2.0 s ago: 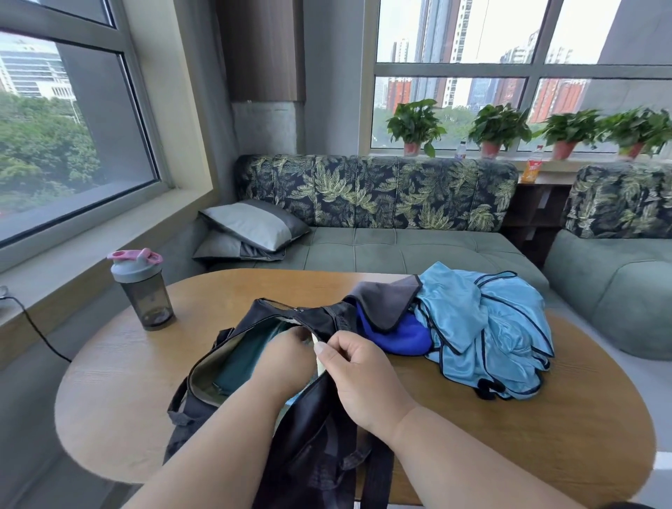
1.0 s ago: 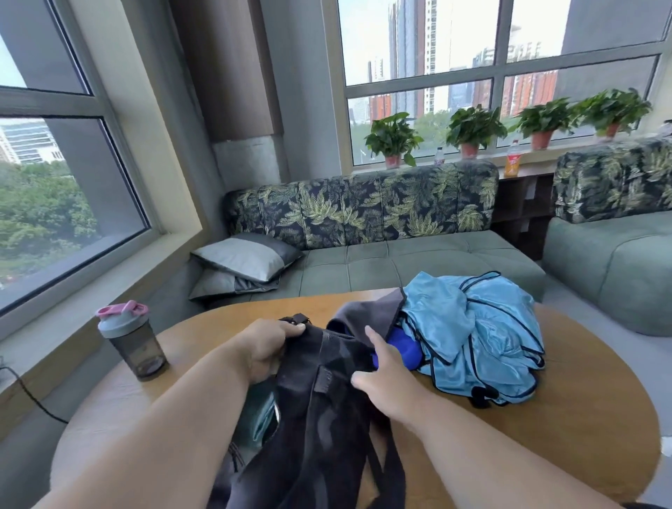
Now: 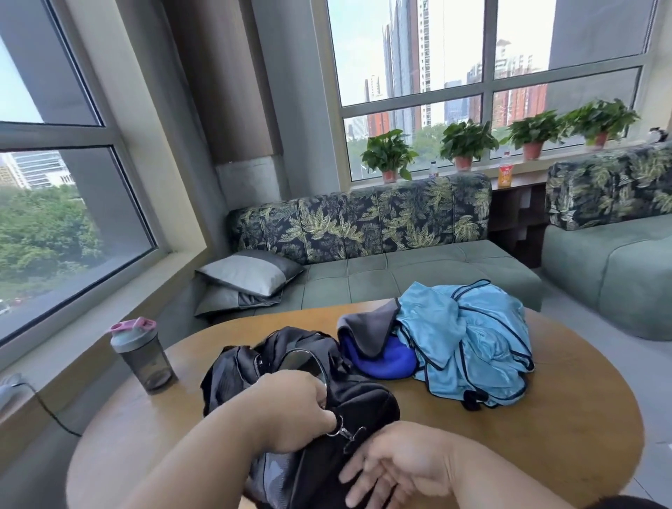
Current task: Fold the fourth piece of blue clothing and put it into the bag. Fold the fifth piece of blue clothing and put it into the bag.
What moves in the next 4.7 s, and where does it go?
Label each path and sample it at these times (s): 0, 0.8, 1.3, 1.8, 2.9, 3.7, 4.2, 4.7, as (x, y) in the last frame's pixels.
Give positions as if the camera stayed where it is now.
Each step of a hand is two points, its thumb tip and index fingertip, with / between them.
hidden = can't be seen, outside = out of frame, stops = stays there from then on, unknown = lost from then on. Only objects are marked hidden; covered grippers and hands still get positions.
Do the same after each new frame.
black duffel bag: (299, 411) (292, 433) (296, 435) (293, 438) (297, 418) (289, 416) (281, 409) (281, 409)
left hand: (330, 412)/(305, 416) (217, 456)/(220, 459) (232, 394)/(236, 386) (224, 356)/(220, 370) (223, 321)/(222, 335) (308, 357)/(306, 364) (421, 387)/(418, 383) (458, 367)/(451, 359)
right hand: (370, 468)/(348, 483) (353, 449)/(369, 448) (362, 448)/(369, 450) (344, 389)/(355, 413) (338, 346)/(335, 350) (381, 337)/(381, 330) (501, 375)/(496, 380) (507, 373)/(495, 384)

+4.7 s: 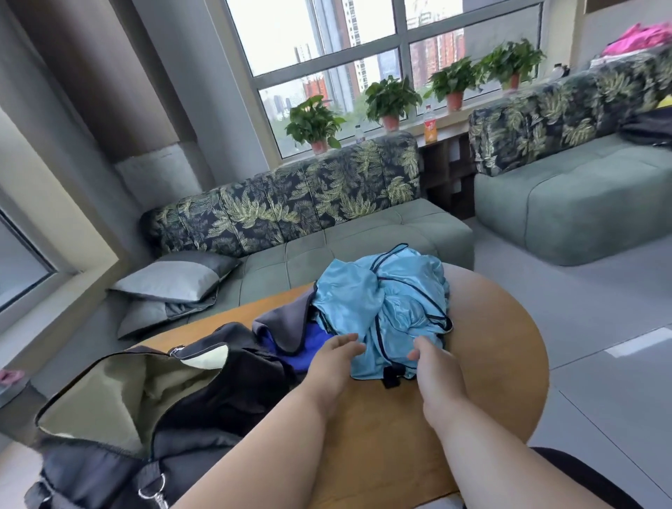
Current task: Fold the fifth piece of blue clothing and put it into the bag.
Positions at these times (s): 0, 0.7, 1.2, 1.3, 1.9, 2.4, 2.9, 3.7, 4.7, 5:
light blue vest with black trim: (352, 301) (350, 317) (327, 355) (322, 358) (321, 393) (317, 420) (315, 450) (330, 437) (355, 470) (349, 475)
left hand: (367, 349)/(362, 340) (342, 379)/(344, 372) (308, 471)/(327, 444) (299, 473)/(319, 446) (284, 491)/(298, 478) (291, 475)/(302, 481) outside/(301, 495) outside/(305, 492) (275, 406)/(304, 422) (269, 410)/(332, 429)
right hand: (416, 344)/(406, 358) (401, 340)/(389, 366) (349, 374)/(345, 381) (340, 385)/(335, 390) (321, 429)/(307, 412) outside (317, 418)/(309, 428) (317, 386)/(326, 403) (334, 464)/(291, 423) (340, 482)/(284, 439)

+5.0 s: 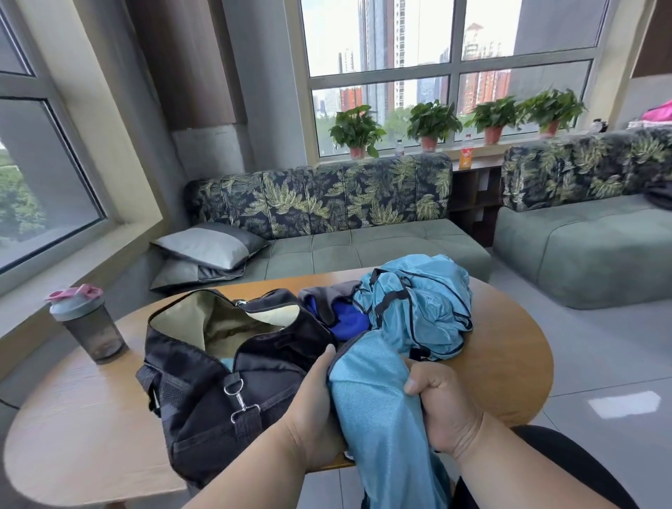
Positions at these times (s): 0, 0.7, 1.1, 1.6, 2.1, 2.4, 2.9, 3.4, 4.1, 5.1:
light blue vest with black trim: (383, 415) (369, 425) (369, 429) (368, 417) (380, 422) (388, 424) (378, 432) (377, 436) (379, 435) (349, 436)
left hand: (339, 345)/(382, 372) (353, 382)/(367, 371) (350, 390)/(367, 382) (348, 382)/(351, 351) (377, 405)/(371, 328) (388, 403)/(392, 336) (350, 356)/(350, 332) (351, 363)/(358, 372) (349, 358)/(347, 366) (334, 361)/(335, 366)
right hand: (402, 395)/(351, 366) (388, 351)/(360, 364) (389, 357)/(374, 356) (385, 363)/(368, 346) (359, 364)/(350, 347) (376, 366)/(370, 365) (366, 376)/(352, 365) (352, 371)/(344, 359) (368, 353)/(353, 352) (356, 387)/(356, 384)

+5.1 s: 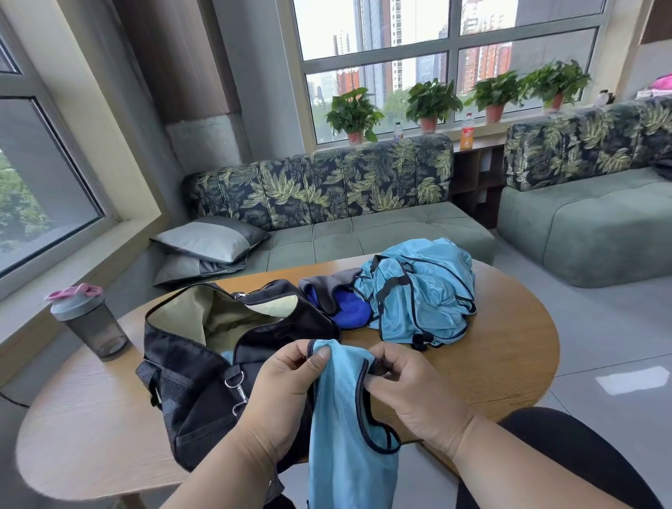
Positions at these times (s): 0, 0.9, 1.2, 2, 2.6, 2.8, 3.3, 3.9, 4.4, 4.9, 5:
light blue vest with black trim: (350, 425) (370, 427) (377, 433) (365, 432) (373, 436) (375, 438) (373, 437) (380, 436) (382, 436) (380, 432) (381, 430)
left hand: (332, 350)/(333, 356) (330, 360)/(322, 364) (333, 374)/(323, 336) (334, 363)/(335, 367) (338, 377)/(345, 372) (340, 383)/(346, 375) (336, 373)/(327, 373) (321, 363)/(332, 365) (330, 362)/(338, 371) (321, 356)/(327, 343) (323, 358)/(333, 348)
right hand: (355, 376)/(356, 373) (386, 356)/(371, 345) (386, 362)/(367, 357) (365, 362)/(366, 355) (367, 359)/(365, 353) (365, 359)/(364, 355) (365, 353)/(365, 363) (367, 354)/(365, 370) (368, 355)/(365, 368) (371, 348)/(368, 356) (375, 347)/(371, 354)

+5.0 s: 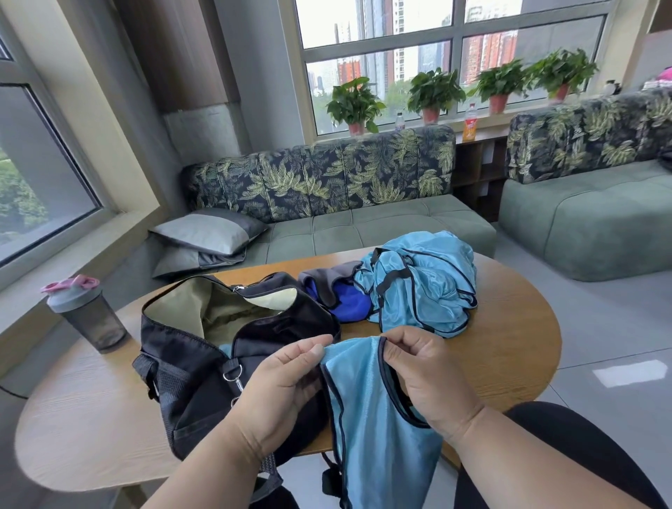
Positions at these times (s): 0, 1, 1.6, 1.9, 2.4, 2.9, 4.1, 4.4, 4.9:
light blue vest with black trim: (380, 425) (381, 428) (344, 416) (340, 402) (351, 389) (391, 389) (375, 386) (364, 383) (362, 397)
left hand: (322, 352)/(332, 342) (327, 354)/(334, 348) (301, 315)/(314, 317) (284, 284)/(293, 290) (252, 281)/(251, 275) (323, 329)/(315, 314) (350, 340)/(358, 321) (328, 314)/(338, 303) (321, 311)/(307, 283)
right hand: (375, 341)/(371, 348) (377, 350)/(371, 335) (355, 393)/(354, 390) (365, 361)/(354, 391) (375, 364)/(379, 354) (380, 347)/(367, 324) (388, 322)/(370, 315) (383, 329)/(354, 330) (384, 339)/(358, 337)

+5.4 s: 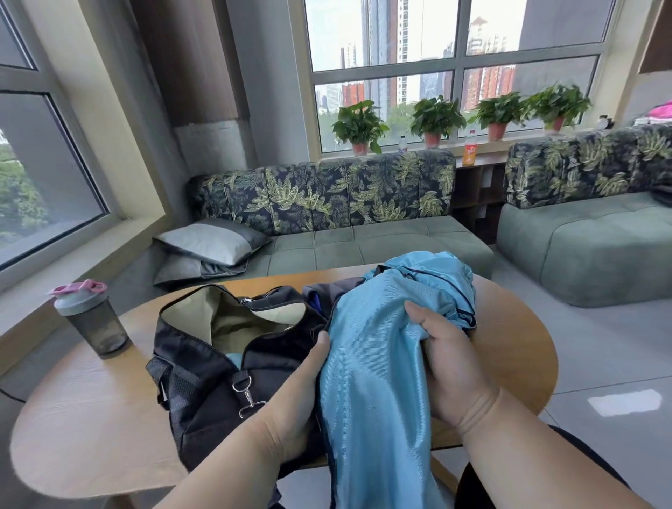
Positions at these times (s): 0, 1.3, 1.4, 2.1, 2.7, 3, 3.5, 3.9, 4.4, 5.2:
light blue vest with black trim: (376, 388) (366, 413) (365, 416) (392, 415) (384, 399) (395, 397) (413, 392) (404, 341) (413, 324) (424, 392)
left hand: (327, 331)/(366, 357) (316, 340)/(315, 307) (312, 343)/(311, 314) (331, 350)/(355, 356) (308, 333)/(310, 308) (313, 321)/(332, 313) (341, 343)/(339, 337) (346, 269)/(337, 269) (360, 364)/(360, 353) (382, 441)/(376, 435)
right hand: (404, 304)/(371, 302) (387, 369)/(373, 357) (398, 345)/(380, 344) (398, 357)/(370, 351) (430, 325)/(410, 318) (443, 306)/(426, 309) (454, 297)/(460, 310) (456, 249)/(455, 258) (466, 329)/(469, 336) (498, 406)/(507, 420)

